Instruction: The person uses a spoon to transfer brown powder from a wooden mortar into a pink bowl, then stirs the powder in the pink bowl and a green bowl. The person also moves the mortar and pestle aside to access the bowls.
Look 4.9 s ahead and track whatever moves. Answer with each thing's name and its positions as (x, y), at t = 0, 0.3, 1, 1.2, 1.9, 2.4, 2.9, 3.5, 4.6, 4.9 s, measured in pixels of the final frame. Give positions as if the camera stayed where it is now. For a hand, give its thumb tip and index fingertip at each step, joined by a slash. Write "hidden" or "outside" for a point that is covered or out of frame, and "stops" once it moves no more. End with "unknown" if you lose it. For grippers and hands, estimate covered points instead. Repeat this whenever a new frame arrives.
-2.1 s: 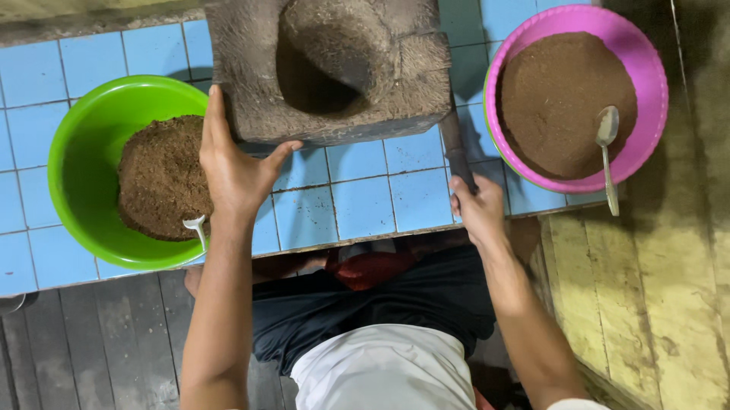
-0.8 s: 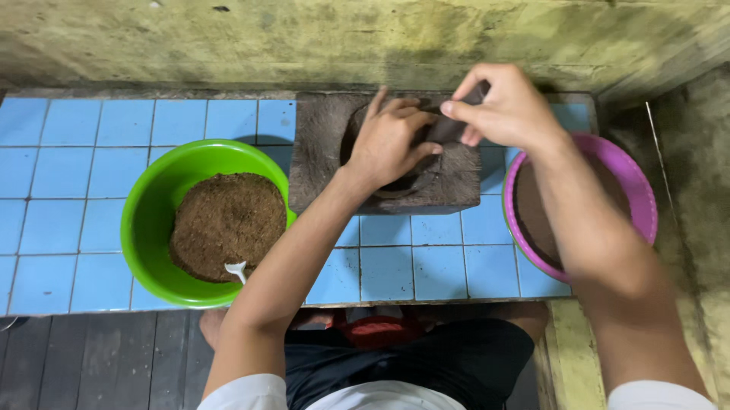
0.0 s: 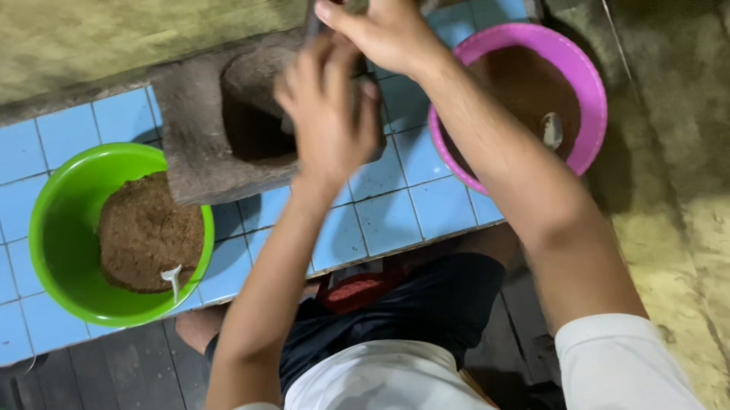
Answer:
wooden pestle: (313, 28) (311, 53) (311, 53) (311, 53) (311, 53) (311, 53) (311, 53) (311, 53) (311, 53) hidden
wooden block mortar: (257, 116) (257, 116) (257, 116) (257, 116) (273, 109) (276, 97) (256, 42) (250, 43) (262, 114) (262, 114)
pink plastic bowl: (519, 108) (517, 110) (503, 145) (489, 168) (477, 178) (477, 178) (477, 178) (477, 178) (382, 206) (336, 214)
left hand: (367, 91)/(353, 42) (469, 148)/(467, 115) (434, 181)/(408, 152) (418, 202)/(394, 171) (265, 192)/(136, 182) (253, 180)/(173, 156) (241, 129)/(161, 99) (241, 122)/(149, 94) (313, 246)/(293, 217) (270, 262)/(242, 240)
right hand: (321, 4)/outside (582, 44)/(586, 27) (590, 151)/(580, 127) (571, 182)/(561, 161) (347, 169)/(379, 77) (355, 152)/(359, 91) (338, 95)/(344, 20) (336, 99)/(345, 3) (465, 207)/(464, 180) (421, 209)/(433, 184)

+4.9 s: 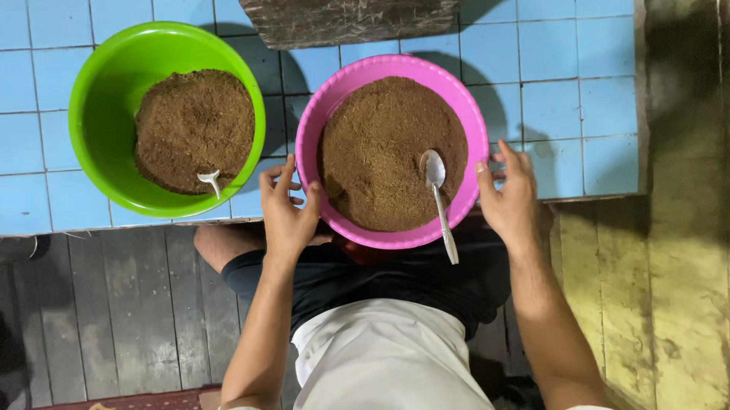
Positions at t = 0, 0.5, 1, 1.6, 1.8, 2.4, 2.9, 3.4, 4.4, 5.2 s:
pink plastic bowl: (391, 151) (391, 151) (394, 152) (543, 113) (596, 115) (571, 133) (560, 133) stops
metal spoon: (438, 199) (438, 199) (438, 199) (438, 199) (438, 199) (438, 199) (581, 180) (586, 182) (571, 164) (617, 124)
left hand: (313, 186)/(289, 158) (305, 174)/(292, 152) (309, 175)/(299, 153) (441, 120)/(434, 87) (504, 102)/(504, 76) (529, 113)/(512, 69) (504, 134)/(503, 92) (439, 182)/(439, 162) (469, 226)/(495, 197) (495, 206)/(482, 206)
right hand: (480, 166)/(498, 142) (477, 169)/(487, 147) (481, 169)/(488, 145) (636, 160)/(658, 127) (675, 161)/(693, 141) (623, 176)/(633, 161) (570, 202)/(579, 210) (577, 213)/(574, 207) (570, 198)/(572, 188) (598, 162)/(609, 149)

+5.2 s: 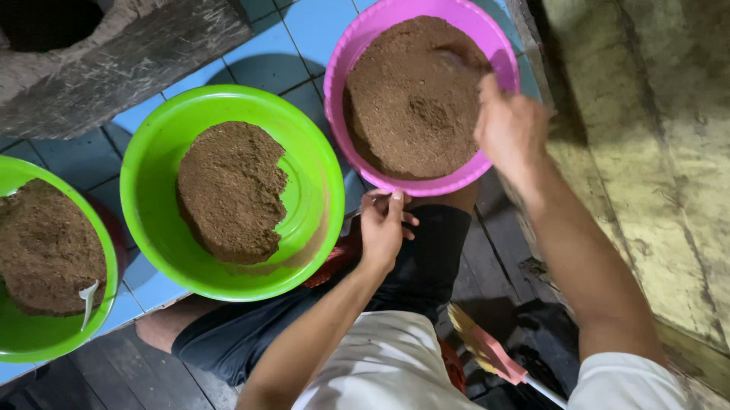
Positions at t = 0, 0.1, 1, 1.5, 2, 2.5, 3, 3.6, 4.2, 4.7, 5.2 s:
metal spoon: (470, 68) (454, 85) (430, 86) (426, 151) (414, 119) (377, 123) (339, 102) (392, 165) (406, 85) (481, 108) (442, 138)
right hand: (480, 107)/(487, 87) (471, 127)/(468, 107) (467, 116)/(458, 117) (480, 179)/(472, 173) (460, 139)/(460, 139) (425, 154)/(430, 146) (394, 113)/(388, 105) (451, 171)/(450, 179) (452, 108)/(453, 108) (515, 133)/(519, 134) (483, 160)/(487, 159)

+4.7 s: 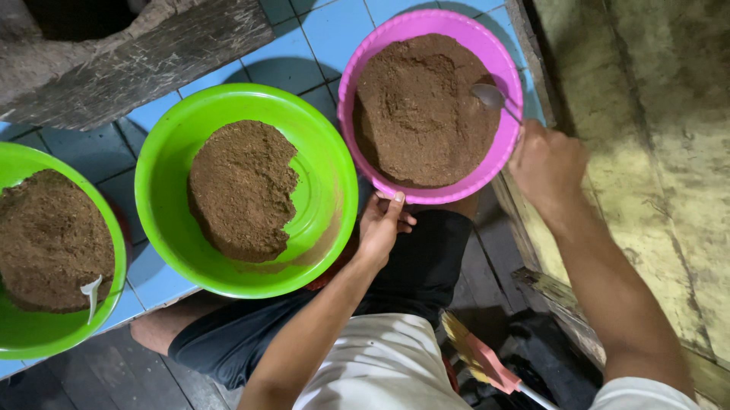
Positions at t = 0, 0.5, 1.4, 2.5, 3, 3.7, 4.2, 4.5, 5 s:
metal spoon: (504, 107) (469, 133) (481, 133) (493, 161) (448, 141) (446, 154) (472, 89) (472, 127) (475, 67)
right hand: (521, 139)/(524, 141) (491, 163)/(495, 162) (498, 160)/(508, 161) (507, 174)/(530, 203) (459, 150)/(451, 147) (455, 163)/(452, 164) (489, 116)/(497, 111) (490, 148)/(498, 147) (480, 88)/(478, 81)

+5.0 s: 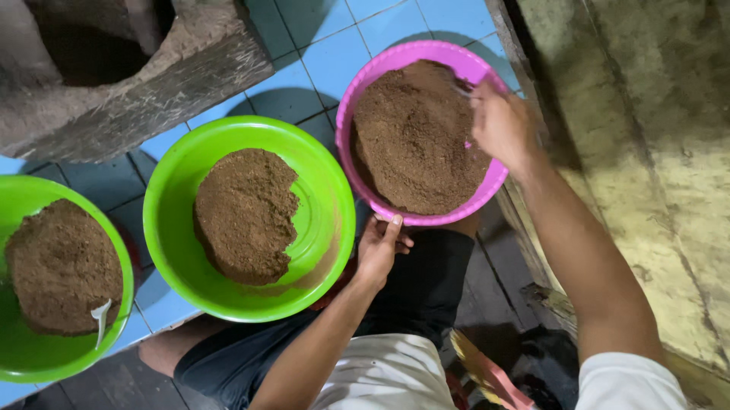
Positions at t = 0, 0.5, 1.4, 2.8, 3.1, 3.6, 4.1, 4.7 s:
metal spoon: (467, 92) (481, 93) (483, 105) (454, 160) (461, 140) (452, 144) (458, 151) (463, 173)
right hand: (472, 112)/(470, 105) (510, 127)/(514, 128) (516, 136)/(520, 137) (462, 172)/(461, 169) (485, 163)/(487, 159) (476, 162)/(481, 164) (476, 174)/(481, 176) (471, 185)/(466, 180)

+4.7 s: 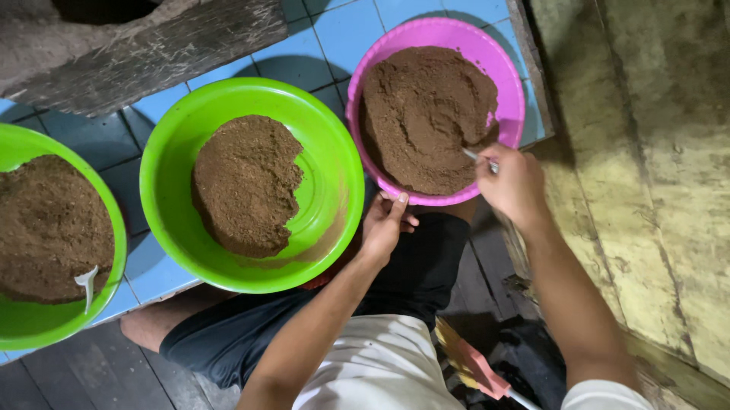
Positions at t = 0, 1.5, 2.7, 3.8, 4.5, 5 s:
pink plastic bowl: (436, 112) (423, 121) stops
metal spoon: (471, 155) (380, 149) (433, 136) (445, 131) (306, 164) (498, 128)
left hand: (403, 196)/(399, 201) (375, 195)/(382, 212) (377, 200)/(383, 221) (197, 214)/(187, 192) (189, 220)/(172, 196) (190, 221)/(183, 197)
right hand: (478, 167)/(473, 163) (404, 153)/(397, 151) (449, 145)/(439, 141) (472, 144)/(461, 139) (352, 186)/(346, 179) (521, 147)/(517, 151)

